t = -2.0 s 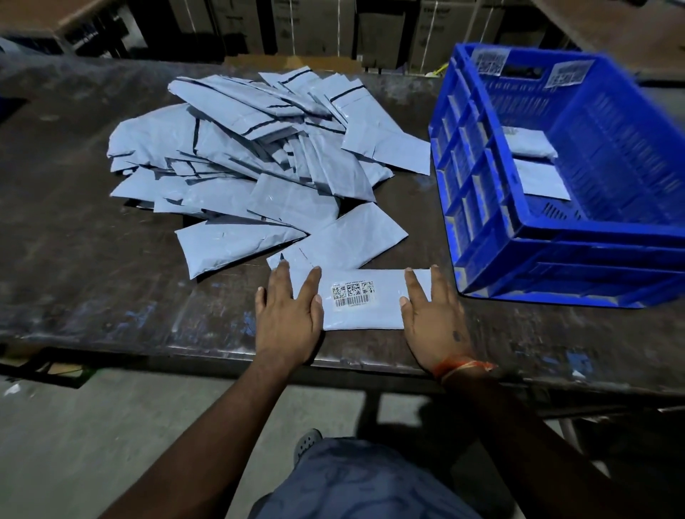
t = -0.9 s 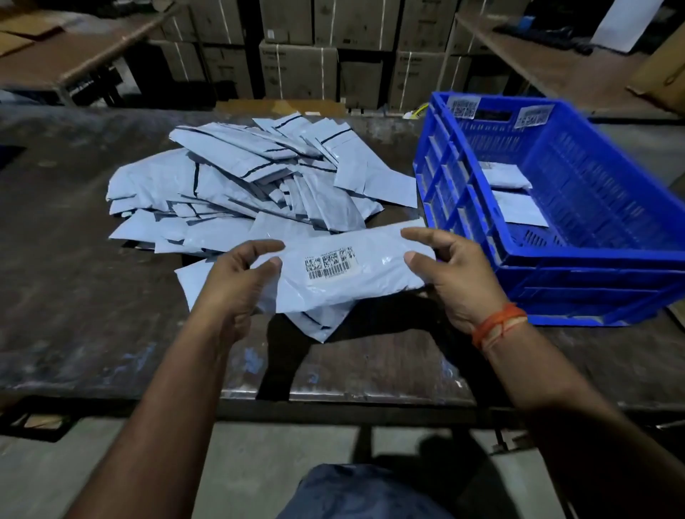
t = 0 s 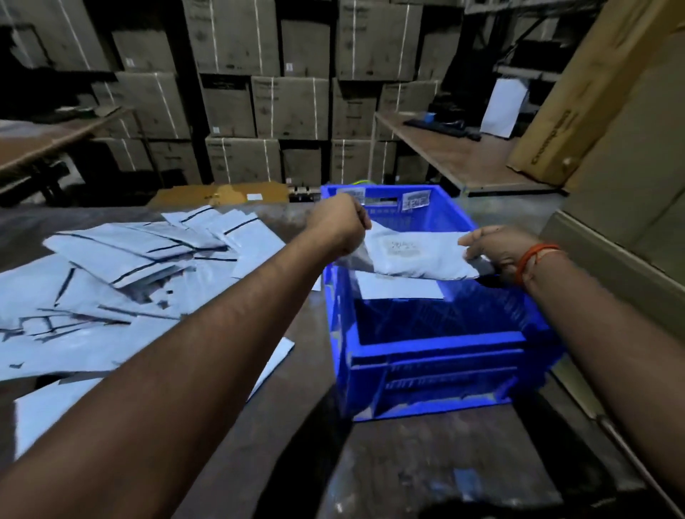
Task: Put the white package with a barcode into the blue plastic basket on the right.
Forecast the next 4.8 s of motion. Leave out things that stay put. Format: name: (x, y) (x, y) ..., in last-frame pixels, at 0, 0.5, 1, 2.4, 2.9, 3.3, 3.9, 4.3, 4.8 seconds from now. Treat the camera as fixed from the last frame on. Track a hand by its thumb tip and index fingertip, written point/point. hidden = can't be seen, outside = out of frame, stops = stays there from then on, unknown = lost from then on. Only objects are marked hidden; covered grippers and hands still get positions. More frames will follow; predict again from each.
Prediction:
white barcode package: (420, 255) (418, 286) (417, 309) (420, 313) stops
white barcode package: (268, 362) (268, 362) (268, 362) (187, 403) (131, 415) (213, 398) (206, 443) (205, 439) (213, 433)

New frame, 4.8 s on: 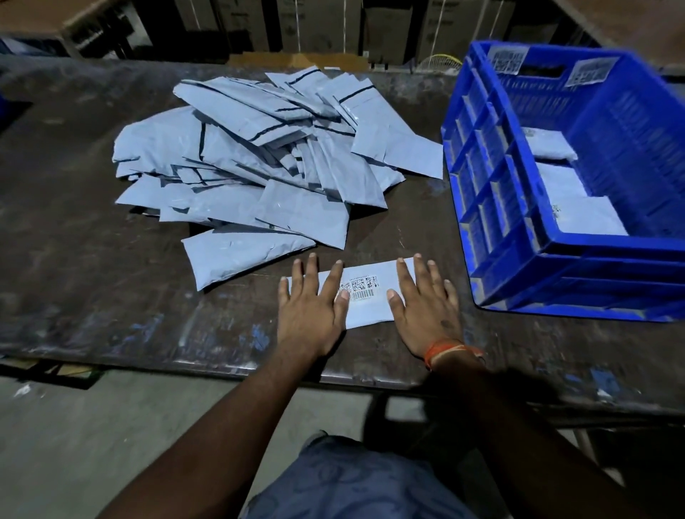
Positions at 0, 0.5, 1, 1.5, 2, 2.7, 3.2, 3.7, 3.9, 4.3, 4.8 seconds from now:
white barcode package: (366, 293) (360, 295) (356, 293) (352, 235) (565, 135) (619, 227) (611, 235) (602, 243) (592, 242) stops
left hand: (342, 290)/(334, 261) (313, 297)/(282, 267) (291, 294)/(290, 276) (285, 228)/(288, 215) (458, 131)/(468, 118) (555, 219)/(544, 215) unknown
right hand: (395, 291)/(404, 262) (412, 289)/(428, 263) (412, 297)/(401, 279) (415, 233)/(410, 223) (658, 147)/(656, 136) (666, 233)/(653, 232) unknown

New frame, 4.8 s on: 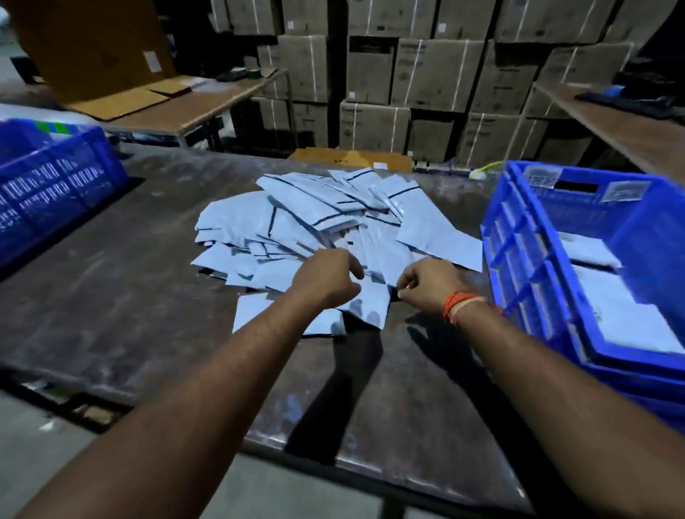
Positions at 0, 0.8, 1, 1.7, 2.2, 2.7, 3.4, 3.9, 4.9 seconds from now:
white barcode package: (387, 251) (406, 239) (419, 258) (394, 355) (432, 357) (434, 360) (410, 373) (405, 372) (413, 346)
left hand: (355, 285)/(363, 274) (381, 256)/(379, 236) (379, 259)/(377, 244) (342, 323)/(351, 315) (443, 310)/(461, 296) (408, 411)/(411, 359) (404, 362)/(405, 335) (370, 356)/(377, 328) (358, 319)/(367, 317)
right hand: (405, 293)/(400, 293) (433, 247)/(429, 246) (459, 262)/(452, 256) (445, 389)/(446, 382) (377, 417)/(382, 439) (452, 391)/(447, 392) (417, 365)/(424, 340) (438, 380)/(450, 353) (468, 368)/(457, 357)

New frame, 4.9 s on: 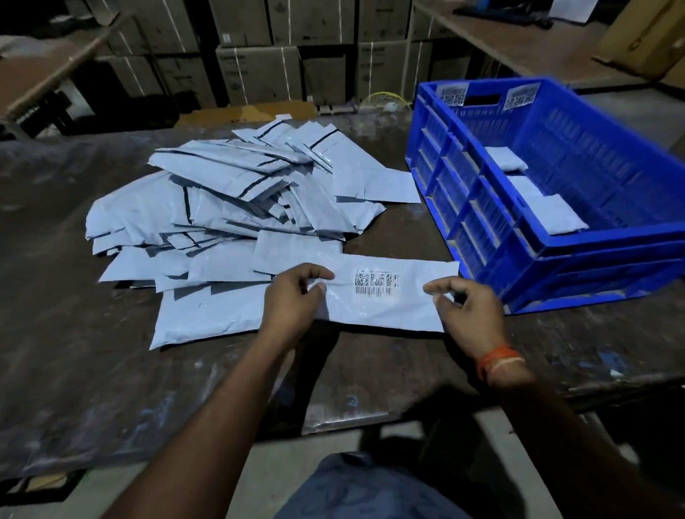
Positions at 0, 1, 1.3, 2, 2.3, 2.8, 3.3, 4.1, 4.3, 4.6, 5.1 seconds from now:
white barcode package: (383, 292) (587, 117) (539, 125) (487, 145) (503, 153) stops
white barcode package with black stripe: (321, 207) (321, 207) (321, 207) (321, 207) (321, 207) (321, 207) (321, 207) (372, 219) (386, 240) (377, 297) (370, 312)
left hand: (321, 284)/(331, 279) (502, 117)/(517, 113) (477, 119)/(476, 122) (448, 145)/(440, 148) (467, 113)/(461, 108) (395, 102)/(403, 94) (315, 231)/(321, 224) (322, 234)/(322, 222) (342, 243)/(340, 236) (337, 296)/(334, 291) (321, 292)/(325, 262)
right hand: (437, 296)/(426, 289) (631, 123)/(614, 123) (568, 112)/(555, 114) (519, 140)/(513, 141) (524, 112)/(515, 109) (462, 75)/(447, 77) (337, 233)/(330, 232) (422, 204)/(419, 196) (456, 211)/(457, 202) (443, 276)/(434, 271) (424, 308)/(425, 302)

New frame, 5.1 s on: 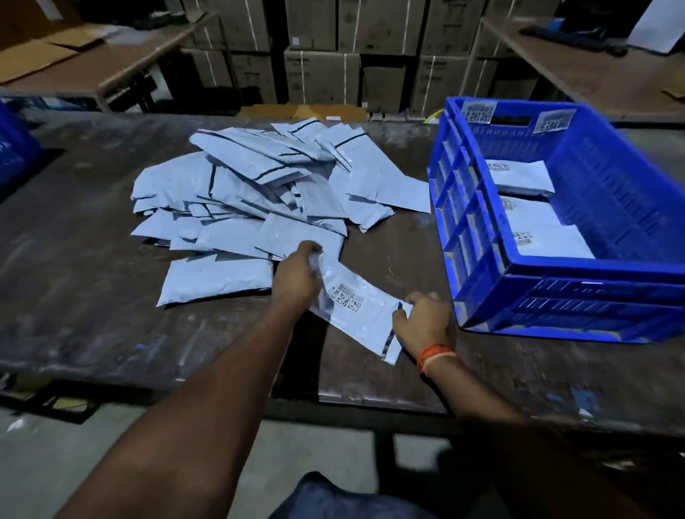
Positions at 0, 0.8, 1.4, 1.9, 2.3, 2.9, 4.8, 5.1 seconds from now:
white barcode package with black stripe: (356, 306) (355, 291) (367, 310) (365, 313) (367, 313) (362, 306) (532, 197) (531, 204)
left hand: (309, 276)/(319, 249) (369, 324)/(348, 273) (339, 318)/(338, 292) (355, 313)/(351, 288) (322, 306)/(319, 283) (318, 302)/(320, 289) unknown
right hand: (402, 309)/(407, 304) (404, 277)/(397, 272) (406, 330)/(412, 316) (374, 312)/(378, 288) (400, 312)/(414, 289) (401, 312)/(401, 298) (553, 197)/(553, 196) (549, 151)/(542, 154)

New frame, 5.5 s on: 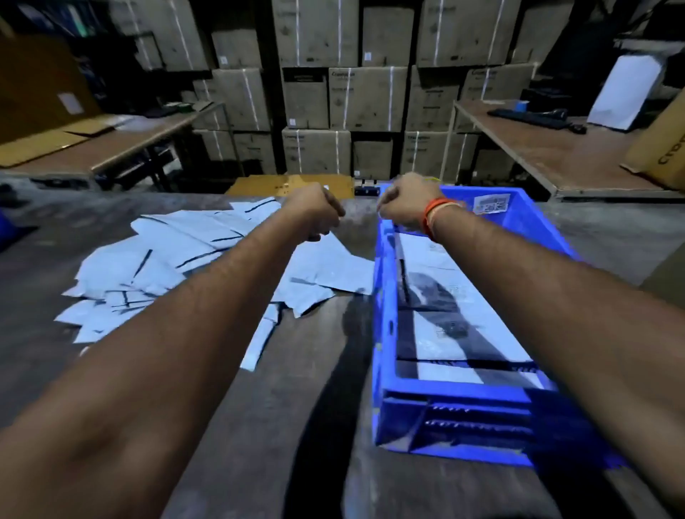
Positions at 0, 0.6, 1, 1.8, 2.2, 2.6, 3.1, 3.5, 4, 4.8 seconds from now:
small white barcode package: (257, 340) (257, 340) (254, 330) (240, 329) (262, 329) (293, 343) (289, 342) (280, 331) (279, 395) (288, 398)
left hand: (333, 223)/(343, 219) (219, 326)/(228, 310) (209, 355)/(222, 329) (199, 341)/(202, 329) (215, 340)/(210, 335) (236, 356)/(238, 350) (250, 374)/(249, 370) (240, 323)/(261, 355) (225, 364)/(233, 374) (252, 417)/(259, 382)
right hand: (390, 207)/(386, 214) (230, 347)/(246, 328) (258, 361)/(257, 354) (277, 423)/(271, 408) (254, 399)/(248, 380) (269, 396)/(254, 388) (290, 368)/(294, 357) (266, 342)/(262, 327) (265, 430)/(256, 419) (272, 416)/(283, 381)

